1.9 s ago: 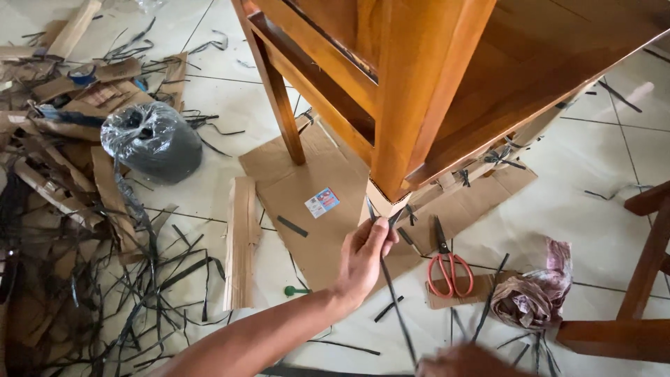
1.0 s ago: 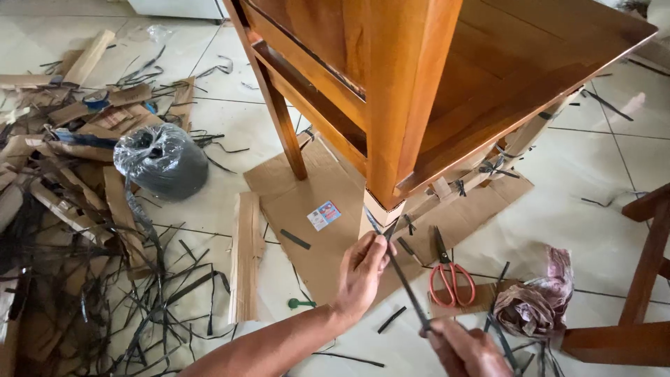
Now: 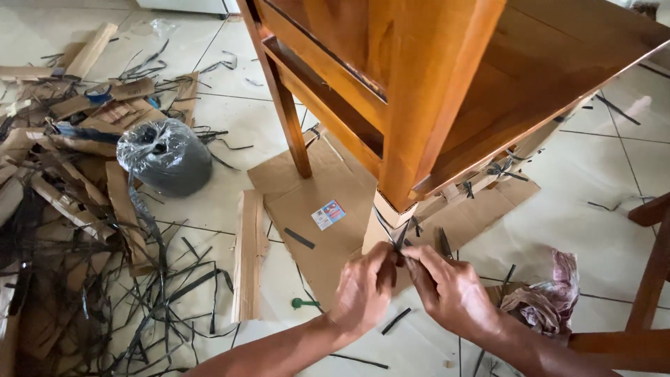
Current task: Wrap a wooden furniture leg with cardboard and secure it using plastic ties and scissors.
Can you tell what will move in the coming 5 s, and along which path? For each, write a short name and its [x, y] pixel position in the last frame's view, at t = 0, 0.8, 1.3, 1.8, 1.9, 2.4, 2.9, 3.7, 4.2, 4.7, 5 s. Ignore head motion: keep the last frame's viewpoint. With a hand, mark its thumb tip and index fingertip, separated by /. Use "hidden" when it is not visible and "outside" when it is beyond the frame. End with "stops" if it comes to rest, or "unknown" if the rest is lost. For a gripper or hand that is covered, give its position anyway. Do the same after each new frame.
black plastic tie strip: [398, 245] [392, 235] [389, 231] [391, 234] [390, 234] [392, 230] [400, 226] [402, 223] [395, 224] [392, 229] [392, 229]
left hand: [387, 265]/[397, 264] [359, 223]/[383, 236] [383, 239]/[397, 243] [383, 255]/[384, 256] [385, 252]/[381, 258] [379, 237]/[376, 249] [389, 252]/[383, 255] [388, 220]/[387, 241] [362, 214]/[375, 233] [374, 241]/[380, 238] [383, 250]/[389, 245]
right hand: [414, 267]/[406, 252] [407, 250]/[408, 248] [408, 246]/[398, 240] [409, 254]/[406, 244] [409, 252]/[403, 237] [427, 234]/[425, 239] [434, 225]/[431, 224] [423, 218]/[421, 216] [419, 217]/[424, 220] [412, 238]/[403, 237] [399, 248]/[391, 231]

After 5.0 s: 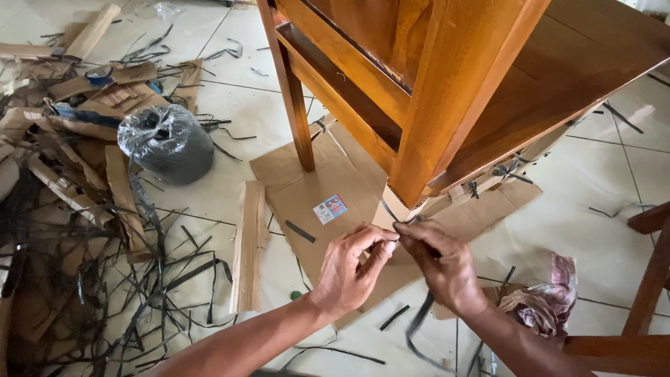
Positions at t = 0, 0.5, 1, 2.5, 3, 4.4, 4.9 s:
left hand: [390, 246]/[395, 241] [384, 235]/[396, 221] [393, 227]/[393, 222] [385, 238]/[389, 225] [384, 227]/[383, 225] [395, 245]/[397, 248] [386, 240]/[388, 248]
right hand: [404, 244]/[397, 227] [401, 237]/[404, 231] [411, 237]/[418, 229] [402, 245]/[400, 231] [404, 244]/[405, 236] [395, 303]/[385, 294] [448, 291]/[456, 271]

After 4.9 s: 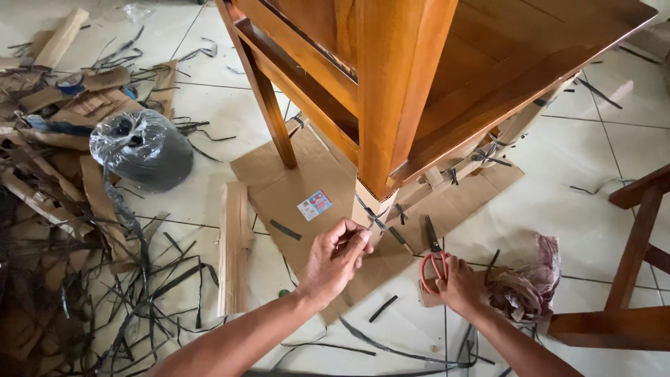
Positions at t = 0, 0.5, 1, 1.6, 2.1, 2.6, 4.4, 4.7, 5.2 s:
red-handled scissors: [435, 257] [421, 267] [404, 308] [389, 270] [393, 269] [393, 288] [415, 291] stops
black plastic tie strip: hidden hidden hidden hidden hidden [356, 314] [355, 201] [348, 205] [354, 220]
left hand: [367, 236]/[370, 243] [361, 237]/[364, 243] [358, 241]/[361, 246] [356, 243]/[359, 248] [356, 244]/[359, 248] [352, 263]/[352, 262] [375, 246]/[345, 193] [362, 245]/[337, 191] [352, 217]/[361, 205]
right hand: [441, 281]/[447, 261] [424, 295]/[413, 281] [414, 325]/[388, 302] [385, 288]/[382, 267] [387, 285]/[389, 273] [396, 305]/[404, 290] [396, 243]/[381, 215] [388, 230]/[376, 221] [393, 227]/[385, 221]

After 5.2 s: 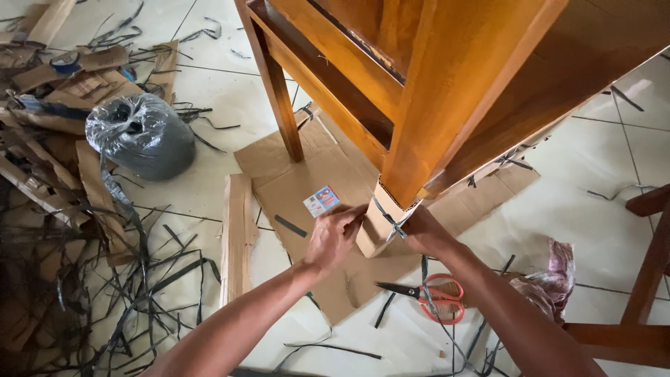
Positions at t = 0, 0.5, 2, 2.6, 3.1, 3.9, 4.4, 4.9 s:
black plastic tie strip: [363, 219] [371, 241] [370, 248] [367, 248] [374, 256] [373, 264] [376, 253] [375, 260]
left hand: [363, 217]/[372, 205] [376, 250]/[370, 248] [368, 252]/[370, 262] [367, 265]/[372, 265] [365, 258]/[371, 270] [373, 253]/[371, 264] [366, 254]/[374, 262] [366, 254]/[374, 262]
right hand: [402, 227]/[393, 220] [405, 232]/[403, 230] [369, 335]/[372, 312] [365, 253]/[367, 254] [393, 307]/[401, 315] [416, 357]/[419, 362] [391, 276]/[374, 274] [399, 321]/[391, 318]

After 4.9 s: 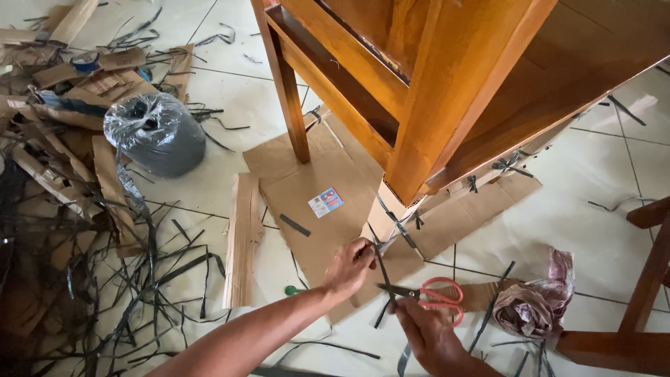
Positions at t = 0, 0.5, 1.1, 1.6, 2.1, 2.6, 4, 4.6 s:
black plastic tie strip: [379, 257] [383, 261] [380, 245] [380, 245] [378, 242] [379, 240] [380, 246] [395, 244]
left hand: [371, 250]/[379, 258] [376, 253]/[381, 256] [374, 251]/[378, 255] [374, 262]/[379, 267] [360, 232]/[372, 245] [377, 237]/[378, 246] [360, 249]/[359, 251] [377, 262]/[384, 259]
right hand: [400, 316]/[393, 314] [412, 349]/[409, 340] [388, 268]/[388, 254] [391, 262]/[383, 244] [385, 253]/[385, 254] [381, 242]/[381, 252] [399, 254]/[396, 249] [404, 256]/[404, 255]

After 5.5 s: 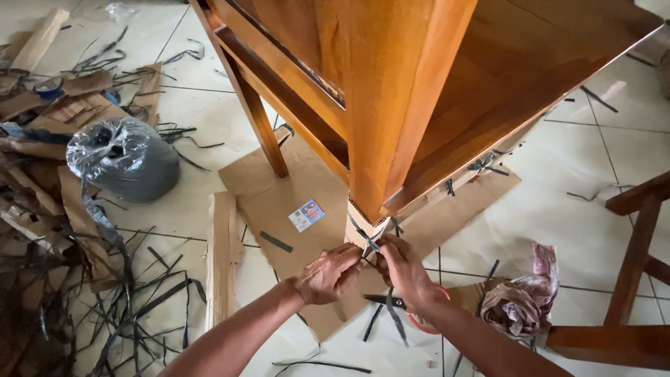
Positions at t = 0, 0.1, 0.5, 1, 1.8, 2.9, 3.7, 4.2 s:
black plastic tie strip: [370, 257] [369, 259] [374, 256] [367, 258] [357, 254] stops
left hand: [354, 270]/[353, 270] [355, 269]/[352, 270] [355, 260]/[347, 265] [354, 251]/[351, 261] [342, 259]/[350, 268] [345, 263]/[348, 267] [345, 261]/[350, 270] [346, 271]/[355, 262]
right hand: [382, 246]/[378, 257] [381, 249]/[377, 260] [384, 237]/[385, 250] [380, 252]/[379, 252] [371, 267]/[361, 262] [359, 268]/[359, 263] stops

